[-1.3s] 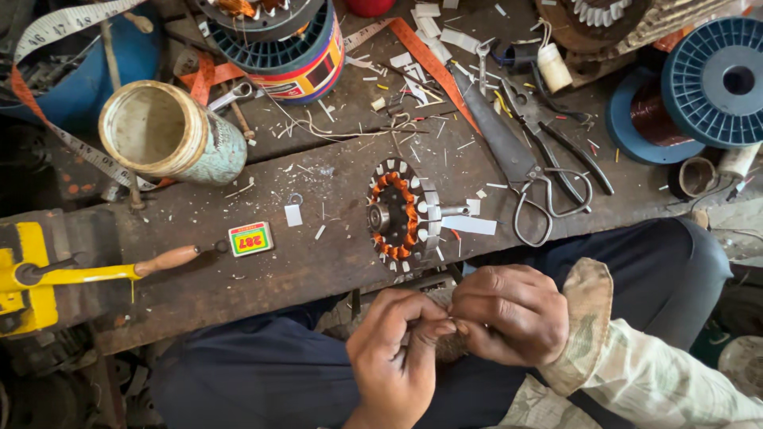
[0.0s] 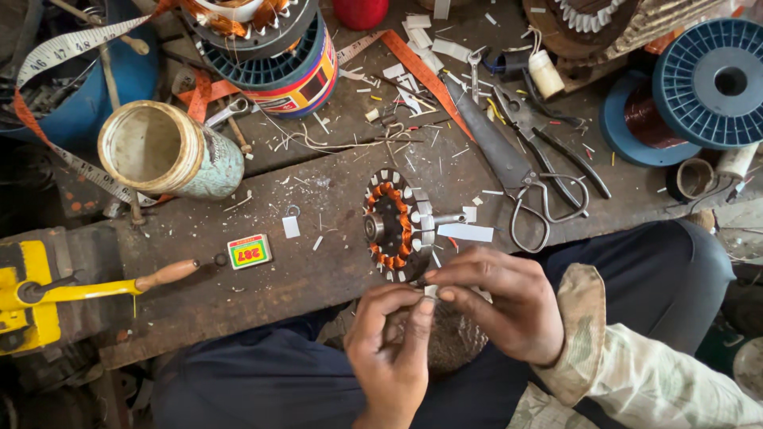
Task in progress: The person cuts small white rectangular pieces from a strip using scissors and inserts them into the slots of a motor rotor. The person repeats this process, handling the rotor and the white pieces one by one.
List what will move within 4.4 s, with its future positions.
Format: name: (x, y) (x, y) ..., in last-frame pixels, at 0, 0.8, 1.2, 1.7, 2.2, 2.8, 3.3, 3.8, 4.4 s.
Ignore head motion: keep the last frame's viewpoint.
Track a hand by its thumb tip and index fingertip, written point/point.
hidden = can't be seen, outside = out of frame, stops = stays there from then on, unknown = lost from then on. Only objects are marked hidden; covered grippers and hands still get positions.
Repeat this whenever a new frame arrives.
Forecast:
motor rotor with copper windings: (397, 225) (397, 225) (397, 225) (395, 223) (392, 220) (394, 218) (397, 223) (395, 223) (384, 243)
small white insulation piece: (430, 291) (430, 309) (446, 270) hidden hidden hidden hidden hidden hidden
left hand: (426, 304)/(414, 299) (420, 317)/(422, 302) (411, 289)/(400, 271) (416, 276)/(399, 263) (414, 274)/(397, 260) (418, 271)/(401, 259) (429, 272)/(413, 254) (430, 270)/(414, 253) (347, 299)/(323, 289)
right hand: (446, 297)/(437, 276) (445, 323)/(440, 305) (456, 277)/(457, 259) (436, 269)/(437, 255) (434, 266)/(447, 235) (430, 263)/(434, 252) (442, 267)/(441, 251) (436, 260)/(440, 249) (622, 279)/(628, 208)

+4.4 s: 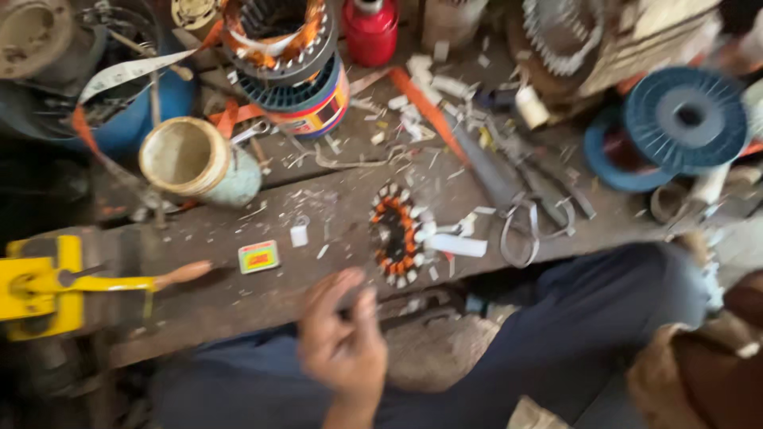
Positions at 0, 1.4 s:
left hand: (365, 292)/(344, 280) (268, 281)/(275, 253)
right hand: (607, 270)/(612, 209) (466, 216)/(460, 163)

